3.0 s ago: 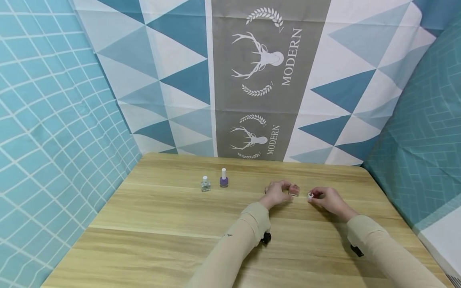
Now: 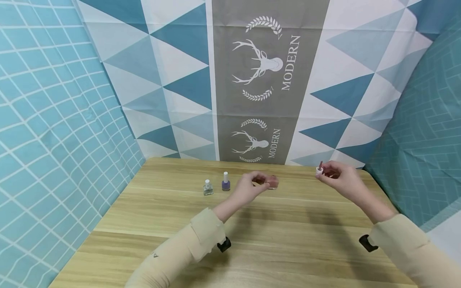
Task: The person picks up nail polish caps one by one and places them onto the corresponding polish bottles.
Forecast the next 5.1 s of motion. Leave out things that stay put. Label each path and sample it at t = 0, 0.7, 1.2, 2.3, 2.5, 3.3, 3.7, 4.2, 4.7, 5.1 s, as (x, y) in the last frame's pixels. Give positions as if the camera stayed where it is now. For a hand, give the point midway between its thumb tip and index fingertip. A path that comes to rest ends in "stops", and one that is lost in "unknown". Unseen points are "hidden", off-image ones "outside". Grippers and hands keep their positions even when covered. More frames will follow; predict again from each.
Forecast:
pink nail polish bottle: (272, 182) (264, 186) (259, 194) (263, 204) (264, 205) (266, 206) (266, 207) (266, 209) stops
white cap with pink brush: (319, 170) (309, 171) (302, 180) (288, 190) (285, 190) (284, 193) (282, 194) (280, 197) stops
left hand: (267, 183) (257, 187) (253, 196) (256, 206) (257, 207) (259, 208) (259, 209) (260, 210) stops
right hand: (315, 175) (306, 176) (299, 182) (285, 193) (283, 193) (279, 195) (278, 197) (276, 199) stops

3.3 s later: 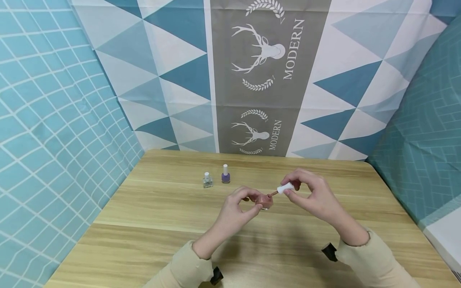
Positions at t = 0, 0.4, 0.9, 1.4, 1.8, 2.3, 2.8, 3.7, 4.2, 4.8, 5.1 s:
pink nail polish bottle: (266, 202) (266, 203) (266, 204) (268, 205) (270, 205) (271, 205) (273, 202) (275, 201) stops
white cap with pink brush: (285, 188) (283, 190) (281, 193) (280, 195) (279, 194) (277, 194) (278, 192) stops
left hand: (258, 203) (259, 204) (260, 205) (262, 205) (263, 205) (265, 205) (267, 202) (269, 200) stops
right hand: (280, 190) (279, 193) (276, 195) (275, 197) (274, 196) (272, 197) (273, 196) (273, 182) (274, 187) stops

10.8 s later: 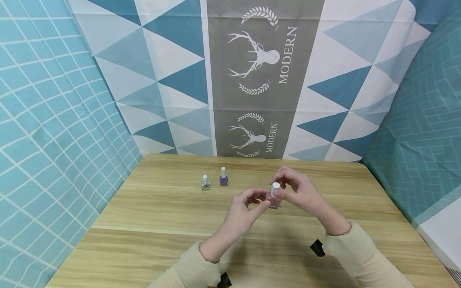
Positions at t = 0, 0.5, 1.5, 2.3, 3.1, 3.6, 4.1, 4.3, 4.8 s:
pink nail polish bottle: (274, 201) (273, 201) (271, 198) (269, 195) (261, 190) (239, 187) (226, 186) (224, 187) (222, 193)
white cap with pink brush: (275, 190) (274, 190) (272, 187) (270, 186) (260, 181) (238, 180) (225, 180) (223, 182) (222, 187)
left hand: (267, 199) (265, 199) (265, 198) (263, 196) (255, 192) (234, 189) (221, 188) (218, 190) (216, 195)
right hand: (269, 189) (268, 188) (267, 187) (266, 185) (270, 176) (281, 180) (285, 188) (287, 190) (286, 194)

